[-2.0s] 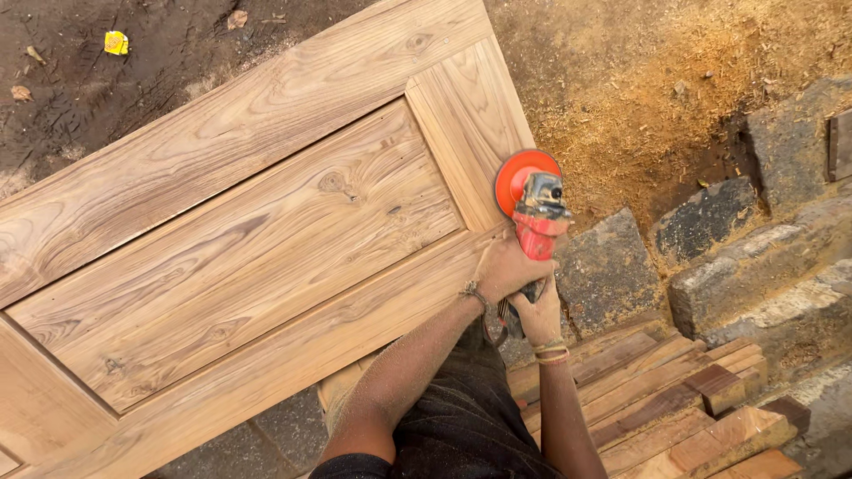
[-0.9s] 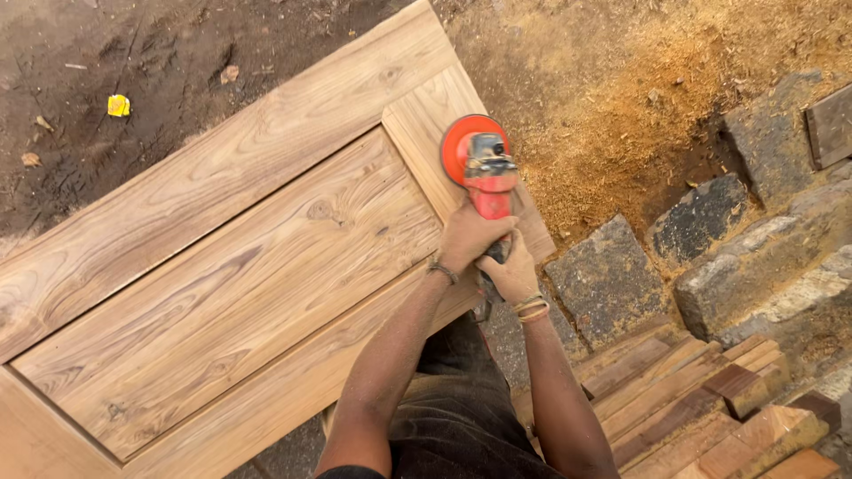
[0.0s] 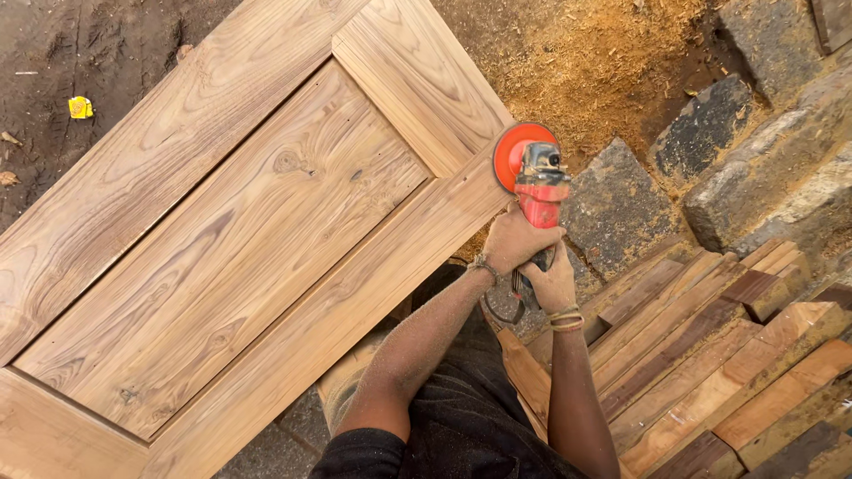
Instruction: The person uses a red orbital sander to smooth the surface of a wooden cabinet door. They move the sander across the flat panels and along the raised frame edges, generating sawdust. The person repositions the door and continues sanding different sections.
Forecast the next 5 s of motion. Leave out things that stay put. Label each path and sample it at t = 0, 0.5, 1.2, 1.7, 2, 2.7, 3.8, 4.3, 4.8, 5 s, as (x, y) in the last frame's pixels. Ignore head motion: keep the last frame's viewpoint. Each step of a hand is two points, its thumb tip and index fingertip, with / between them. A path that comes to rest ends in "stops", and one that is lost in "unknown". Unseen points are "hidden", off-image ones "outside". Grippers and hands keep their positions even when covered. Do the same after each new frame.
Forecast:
red power sander with orange disc: (539, 180) (502, 125) (314, 75) (96, 257) outside (139, 476) (38, 476) (88, 469) outside outside
left hand: (561, 234)/(536, 219) (533, 186)/(497, 164) (372, 109)/(369, 116) (160, 268)/(166, 264) (39, 363)/(60, 351) (158, 464)/(182, 451) outside/(81, 478) outside outside/(25, 446) outside/(15, 444)
right hand: (521, 262)/(544, 236) (491, 223)/(514, 189) (368, 165)/(367, 113) (175, 318)/(165, 276) (82, 400)/(54, 350) (215, 462)/(185, 431) outside outside outside/(47, 446) outside/(28, 451)

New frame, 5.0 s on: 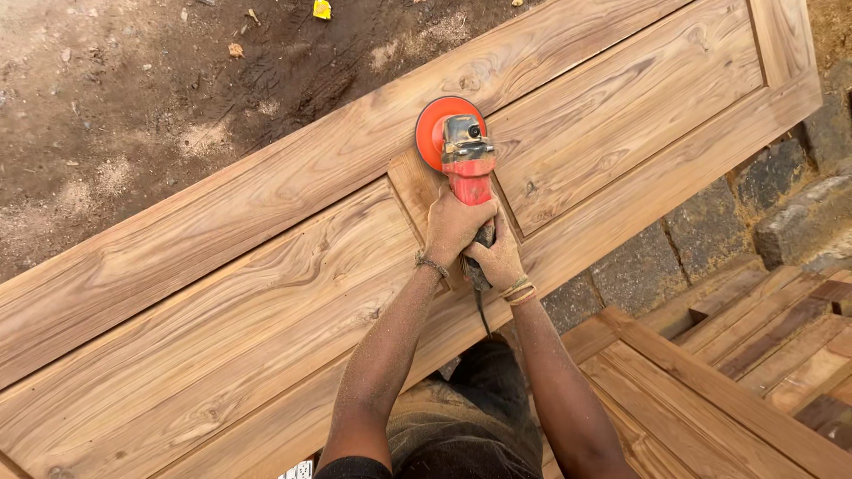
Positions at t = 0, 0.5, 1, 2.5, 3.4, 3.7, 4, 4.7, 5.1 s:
red power sander with orange disc: (466, 154) (582, 250) (606, 285) (492, 218) (520, 300) (483, 261) (448, 173) (499, 263) (530, 316)
left hand: (493, 202)/(466, 195) (595, 315)/(557, 283) (623, 348)/(574, 309) (520, 261)/(481, 247) (541, 350)/(507, 326) (504, 311)/(476, 289) (479, 220)/(455, 209) (525, 311)/(494, 293) (550, 367)/(516, 341)
right hand: (463, 246)/(482, 201) (545, 334)/(574, 298) (564, 363)/(598, 325) (492, 298)/(507, 254) (505, 376)/(527, 335) (473, 342)/(495, 298) (451, 256)/(474, 212) (494, 340)/(519, 294) (514, 390)/(539, 348)

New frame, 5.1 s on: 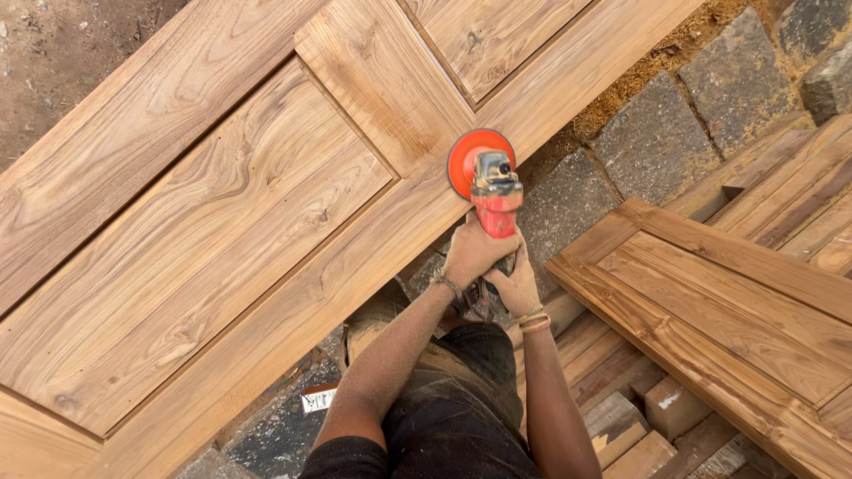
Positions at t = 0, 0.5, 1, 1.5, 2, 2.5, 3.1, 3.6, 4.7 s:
red power sander with orange disc: (494, 190) (406, 107) (378, 64) (447, 156) (487, 198) (352, 19) (436, 115) (486, 195) (372, 107)
left hand: (519, 240)/(486, 223) (443, 155)/(422, 143) (420, 108)/(402, 107) (483, 202)/(454, 186) (510, 249)/(481, 231) (400, 70)/(382, 72) (473, 164)/(438, 158) (509, 247)/(480, 225) (411, 157)/(379, 142)
right hand: (483, 269)/(509, 224) (410, 197)/(430, 141) (401, 158)/(424, 103) (456, 244)/(476, 196) (473, 276)/(493, 243) (371, 122)/(391, 77) (442, 204)/(463, 162) (472, 274)/(493, 239) (379, 202)/(404, 145)

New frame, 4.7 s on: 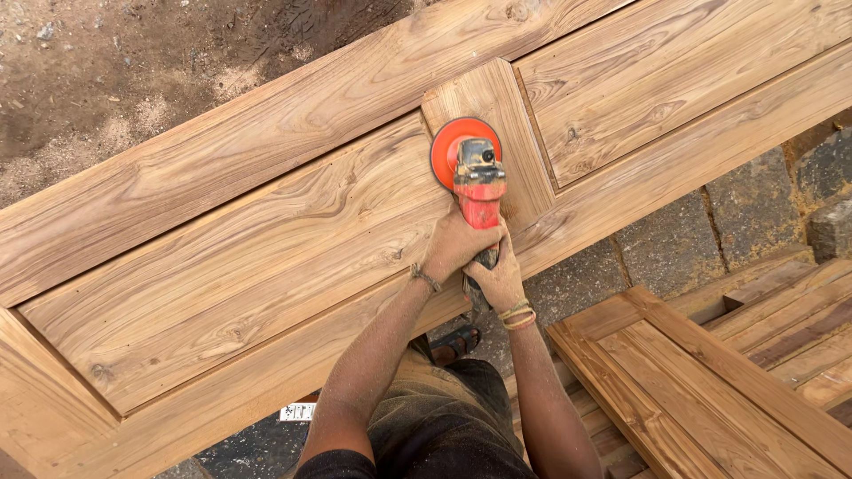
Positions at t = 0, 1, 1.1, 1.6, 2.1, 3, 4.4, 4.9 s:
red power sander with orange disc: (477, 177) (468, 183) (470, 190) (485, 226) (499, 271) (451, 137) (494, 259) (513, 288)
left hand: (502, 230)/(468, 204) (499, 235)/(464, 218) (500, 241)/(465, 222) (512, 278)/(479, 254) (523, 326)/(492, 300) (483, 190)/(446, 174) (522, 313)/(492, 286) (531, 341)/(499, 312)
right hand: (464, 263)/(495, 216) (463, 269)/(489, 221) (465, 275)/(492, 226) (477, 306)/(503, 259) (488, 352)/(515, 305) (446, 226)/(474, 183) (484, 338)/(512, 292) (487, 361)/(521, 322)

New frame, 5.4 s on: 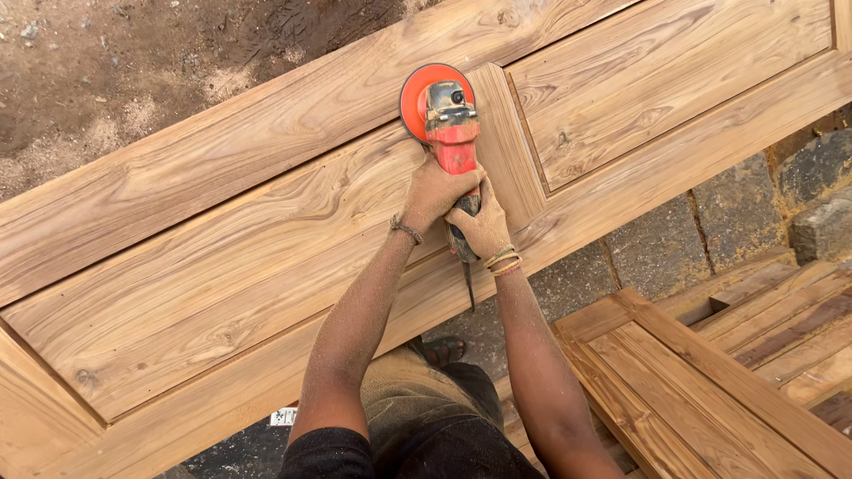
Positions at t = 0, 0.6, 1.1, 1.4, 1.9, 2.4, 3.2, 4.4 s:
red power sander with orange disc: (450, 121) (478, 191) (491, 230) (501, 259) (493, 218) (479, 122) (507, 229) (478, 112)
left hand: (482, 177)/(454, 158) (503, 243)/(471, 218) (516, 285)/(483, 259) (519, 311)/(501, 287) (511, 271)/(486, 245) (501, 177)/(473, 165) (524, 284)/(493, 257) (505, 166)/(476, 157)
right hand: (446, 209)/(474, 169) (468, 275)/(495, 232) (480, 312)/(505, 273) (484, 334)/(513, 295) (475, 296)/(502, 260) (468, 213)/(493, 173) (488, 311)/(518, 271) (475, 202)/(499, 164)

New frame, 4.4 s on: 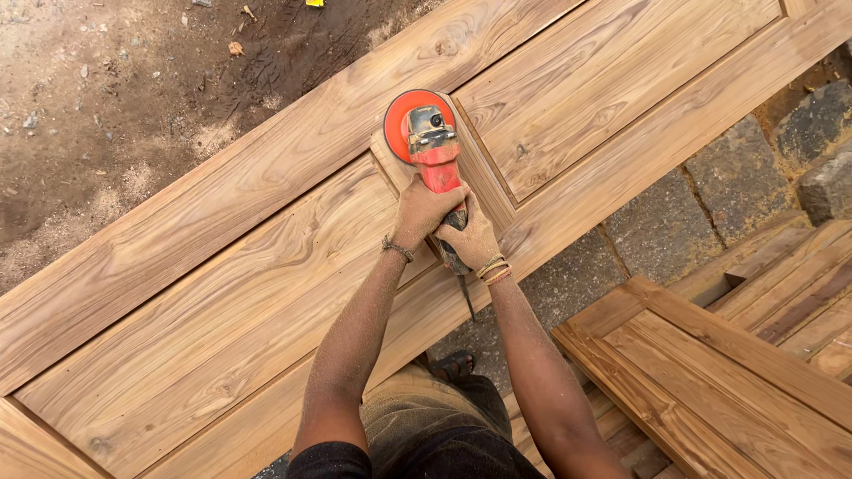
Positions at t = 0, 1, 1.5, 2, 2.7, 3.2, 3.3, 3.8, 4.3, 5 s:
red power sander with orange disc: (431, 141) (524, 280) (449, 177) (475, 183) (491, 319) (407, 370) (432, 346) (630, 204) (605, 242) outside
left hand: (465, 189)/(439, 182) (543, 336)/(514, 305) (479, 228)/(453, 210) (506, 229)/(478, 215) (535, 349)/(507, 337) (446, 368)/(432, 362) (473, 351)/(454, 343) (674, 241)/(633, 236) (651, 282)/(610, 272) outside
right hand: (440, 227)/(462, 185) (507, 357)/(531, 321) (447, 261)/(471, 221) (481, 266)/(500, 224) (524, 383)/(526, 339) (470, 415)/(454, 369) (493, 393)/(481, 348) (648, 275)/(656, 244) (622, 311)/(628, 280) outside

